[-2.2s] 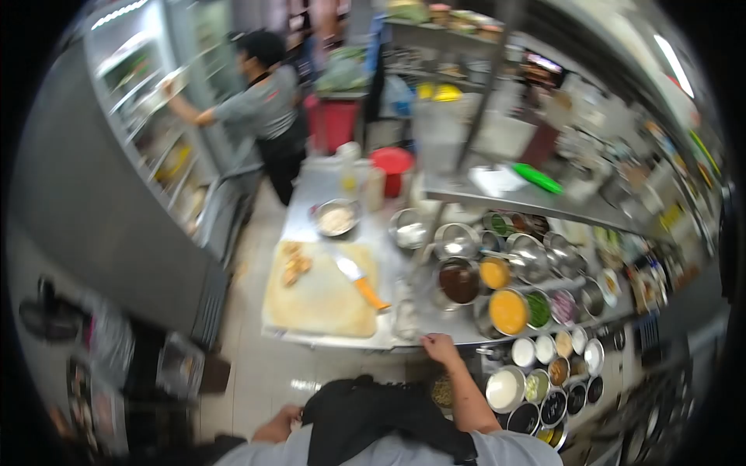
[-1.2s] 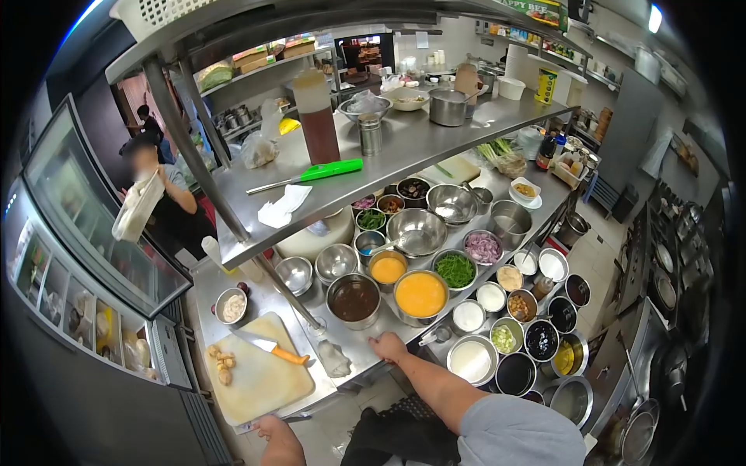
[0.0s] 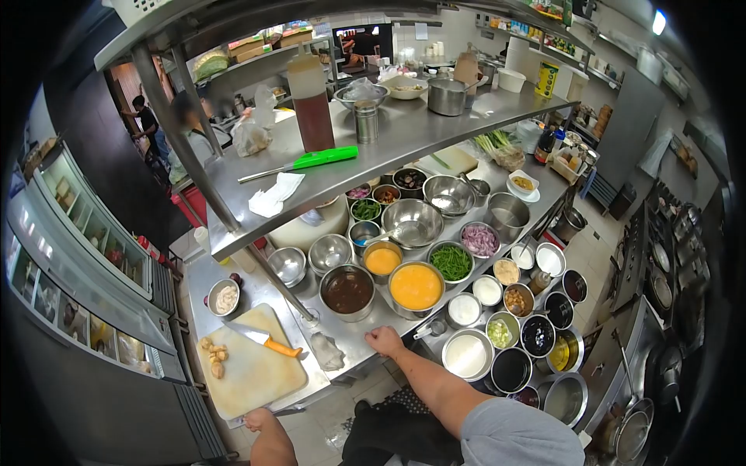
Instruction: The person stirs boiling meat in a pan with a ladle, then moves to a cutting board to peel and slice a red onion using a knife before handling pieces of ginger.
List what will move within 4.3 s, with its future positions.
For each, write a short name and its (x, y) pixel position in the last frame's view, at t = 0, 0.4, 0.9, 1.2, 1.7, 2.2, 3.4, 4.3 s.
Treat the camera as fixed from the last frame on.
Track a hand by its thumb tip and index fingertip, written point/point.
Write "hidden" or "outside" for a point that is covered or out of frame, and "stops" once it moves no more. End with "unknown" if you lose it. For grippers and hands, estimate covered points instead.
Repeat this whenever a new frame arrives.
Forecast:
left hand: (241, 414)/(249, 420) (242, 413)/(249, 420) (243, 415)/(250, 422) (256, 402)/(253, 412) (321, 455)/(316, 456) outside outside outside
right hand: (366, 334)/(374, 344) (367, 334)/(375, 345) (367, 334)/(374, 344) (365, 335)/(371, 344) (369, 337)/(374, 345) (376, 393)/(384, 395) outside (343, 429)/(340, 427)

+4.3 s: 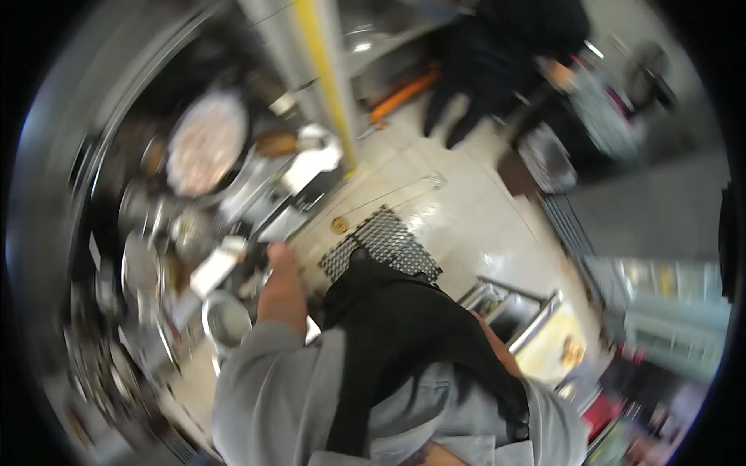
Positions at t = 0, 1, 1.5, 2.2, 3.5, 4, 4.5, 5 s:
white paper towel: outside outside outside outside (518, 441) (473, 454) (427, 462) outside
left hand: (294, 248)/(285, 245) (305, 247)/(304, 241) (423, 236)/(431, 253) outside (519, 435)/(516, 437) (477, 444)/(471, 446) outside outside
right hand: (456, 319)/(457, 316) (414, 286)/(416, 288) (426, 243)/(430, 236) (462, 339)/(456, 332) (518, 463)/(515, 465) outside/(436, 457) outside outside

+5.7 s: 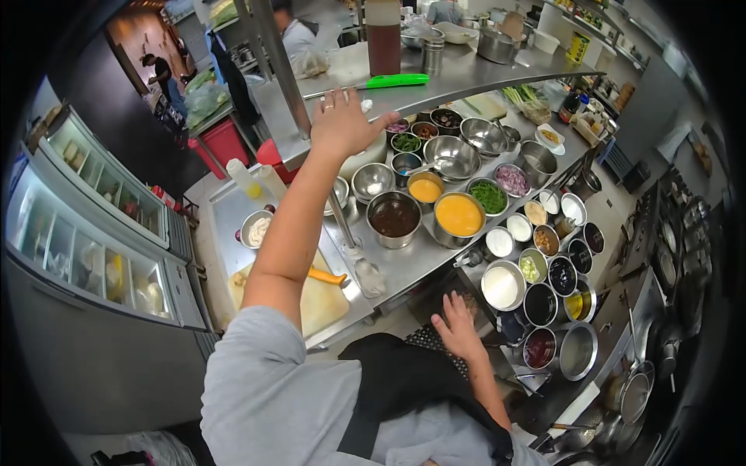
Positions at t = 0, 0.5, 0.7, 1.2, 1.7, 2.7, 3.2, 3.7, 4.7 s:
white paper towel: (365, 106) (347, 103) stops
grey-white wiping cloth: (369, 277) (369, 277) (369, 277) (369, 277) (369, 277) (360, 265) (444, 300) (451, 323) (473, 336)
left hand: (379, 107)/(346, 87) (384, 111)/(370, 91) (474, 278)/(479, 268) (524, 380)/(527, 357) (473, 365)/(466, 343) (372, 274)/(361, 276) (444, 313)/(430, 292) (446, 320)/(449, 315) (469, 330)/(462, 325)
right hand: (436, 315)/(449, 292) (454, 355)/(462, 346) (485, 374)/(487, 373) (515, 404)/(508, 410) (505, 362)/(505, 371) (470, 351)/(473, 357) (451, 316)/(451, 308) (462, 325)/(466, 316) (476, 348)/(470, 331)

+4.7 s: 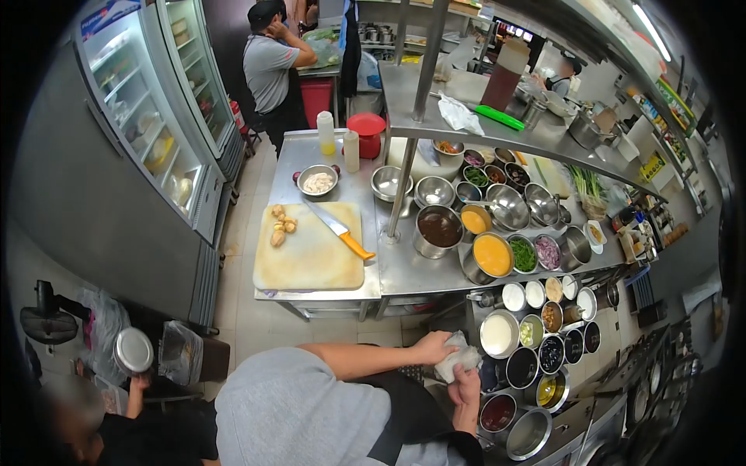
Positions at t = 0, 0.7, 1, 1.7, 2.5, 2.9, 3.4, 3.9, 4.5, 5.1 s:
grey-white wiping cloth: (458, 359) (478, 358) (484, 347) (470, 395) (465, 450) (488, 464) outside outside outside outside
left hand: (458, 350)/(454, 344) (494, 339)/(484, 334) (502, 330)/(491, 323) (503, 389)/(496, 380) outside outside outside outside outside outside
right hand: (459, 366)/(459, 351) (501, 357)/(498, 354) (507, 339)/(503, 333) (506, 394)/(492, 393) outside outside outside outside outside outside

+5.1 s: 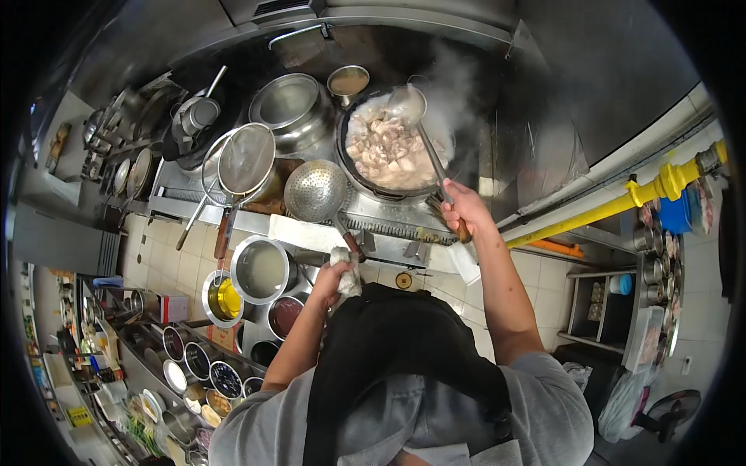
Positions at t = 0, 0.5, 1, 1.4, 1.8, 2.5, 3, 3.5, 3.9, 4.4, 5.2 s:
grey-white wiping cloth: (346, 273) (333, 284) (341, 274) (347, 270) (349, 270) (338, 271) (347, 265) (344, 264) (344, 268) (341, 265) (341, 263)
long-handled metal ladle: (430, 151) (455, 169) (449, 171) (441, 163) (413, 171) (423, 187) (418, 195) (451, 138) (409, 123) (425, 139) (446, 156)
left hand: (349, 265)/(352, 261) (335, 275)/(339, 273) (344, 266)/(348, 265) (351, 263)/(354, 260) (352, 263)/(357, 260) (344, 262)/(347, 259) (351, 259)/(356, 255) (352, 256)/(354, 249) (347, 260)/(351, 254) stops
right hand: (446, 181)/(440, 186) (454, 185)/(459, 188) (460, 190)/(446, 193) (449, 218)/(454, 211) (424, 222)/(433, 205) (437, 242)/(445, 224) (435, 247)/(442, 230) (455, 174)/(464, 165) (421, 149)/(426, 139) (458, 171)/(453, 150) (470, 196)/(471, 175)

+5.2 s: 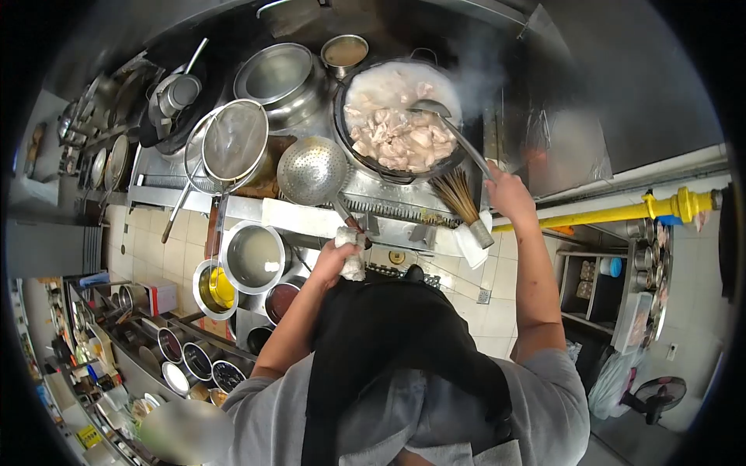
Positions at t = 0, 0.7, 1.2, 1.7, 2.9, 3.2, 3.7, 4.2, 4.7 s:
long-handled metal ladle: (460, 140) (460, 160) (463, 158) (453, 156) (459, 152) (451, 167) (476, 121) (440, 143) (451, 146)
right hand: (489, 187)/(490, 164) (480, 207)/(485, 189) (479, 217)/(486, 200) (468, 215)/(475, 200) (473, 218)/(480, 204) (460, 211)/(462, 208) (484, 161)/(493, 153) (454, 159)/(443, 162) (472, 185)/(463, 183)

